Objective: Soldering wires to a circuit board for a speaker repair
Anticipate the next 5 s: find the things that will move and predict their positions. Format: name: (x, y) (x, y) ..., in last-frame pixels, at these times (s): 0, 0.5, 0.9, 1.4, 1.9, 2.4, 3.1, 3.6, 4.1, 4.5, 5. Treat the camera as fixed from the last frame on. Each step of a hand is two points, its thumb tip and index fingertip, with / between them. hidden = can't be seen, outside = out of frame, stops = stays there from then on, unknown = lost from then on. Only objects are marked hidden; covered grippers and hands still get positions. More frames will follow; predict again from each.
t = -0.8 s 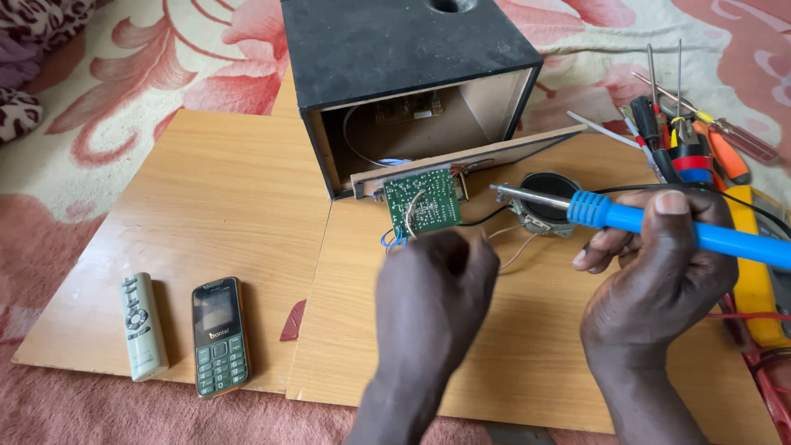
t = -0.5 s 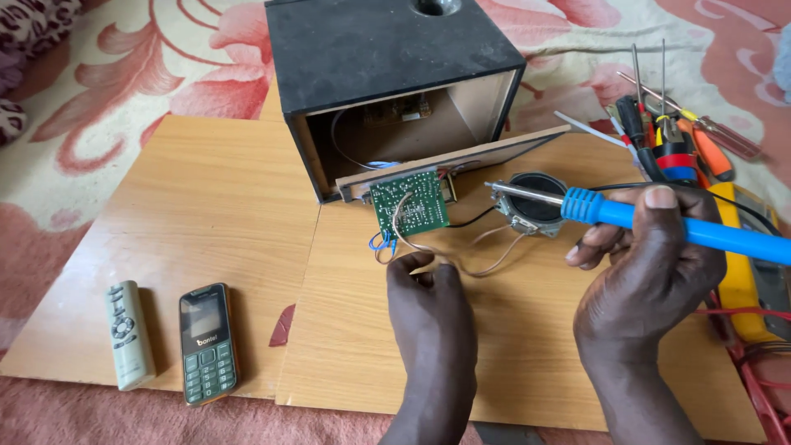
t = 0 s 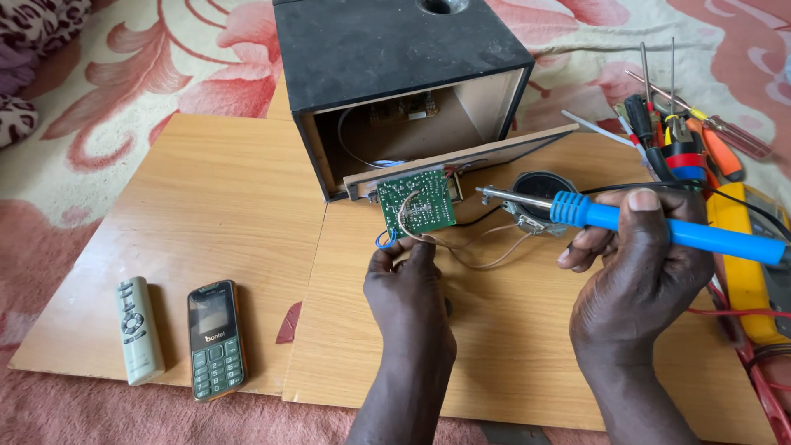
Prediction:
thin copper-colored speaker wire: (473, 266) (477, 266) (497, 284) (475, 262) (476, 262) (468, 282) (468, 279) (454, 278) (467, 301) (492, 303) (487, 277)
left hand: (426, 245)/(417, 243) (456, 264)/(439, 274) (489, 295)/(465, 326) (527, 282)/(497, 305) (451, 260)/(424, 224) (426, 232)/(410, 271) (437, 266)/(415, 282) (415, 275)/(408, 279) (434, 274)/(435, 281) (454, 295)/(448, 295) (468, 266)/(464, 229)

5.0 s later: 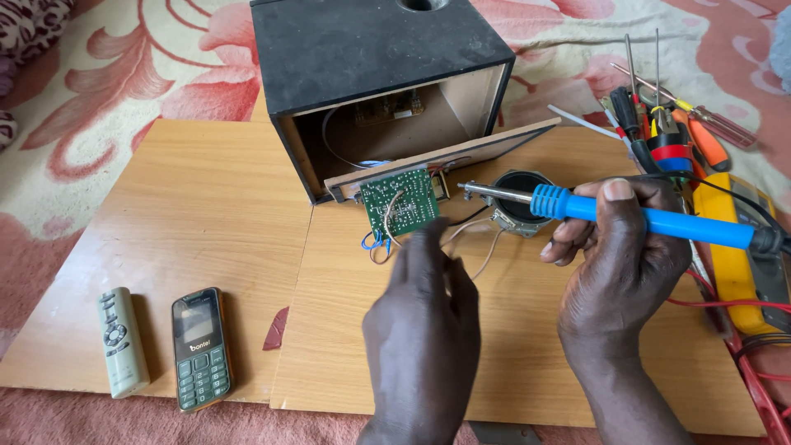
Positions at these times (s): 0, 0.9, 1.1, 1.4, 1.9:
blue soldering iron: (603, 211) (592, 217) (589, 219) stops
thin copper-colored speaker wire: (473, 276) (445, 263) (444, 268) stops
left hand: (453, 266)/(449, 228) (392, 211)/(402, 210) (397, 212)/(405, 211) (391, 211)/(396, 219) (397, 217)/(400, 211)
right hand: (619, 187)/(591, 198) (610, 194)/(585, 204) (605, 198)/(575, 207) stops

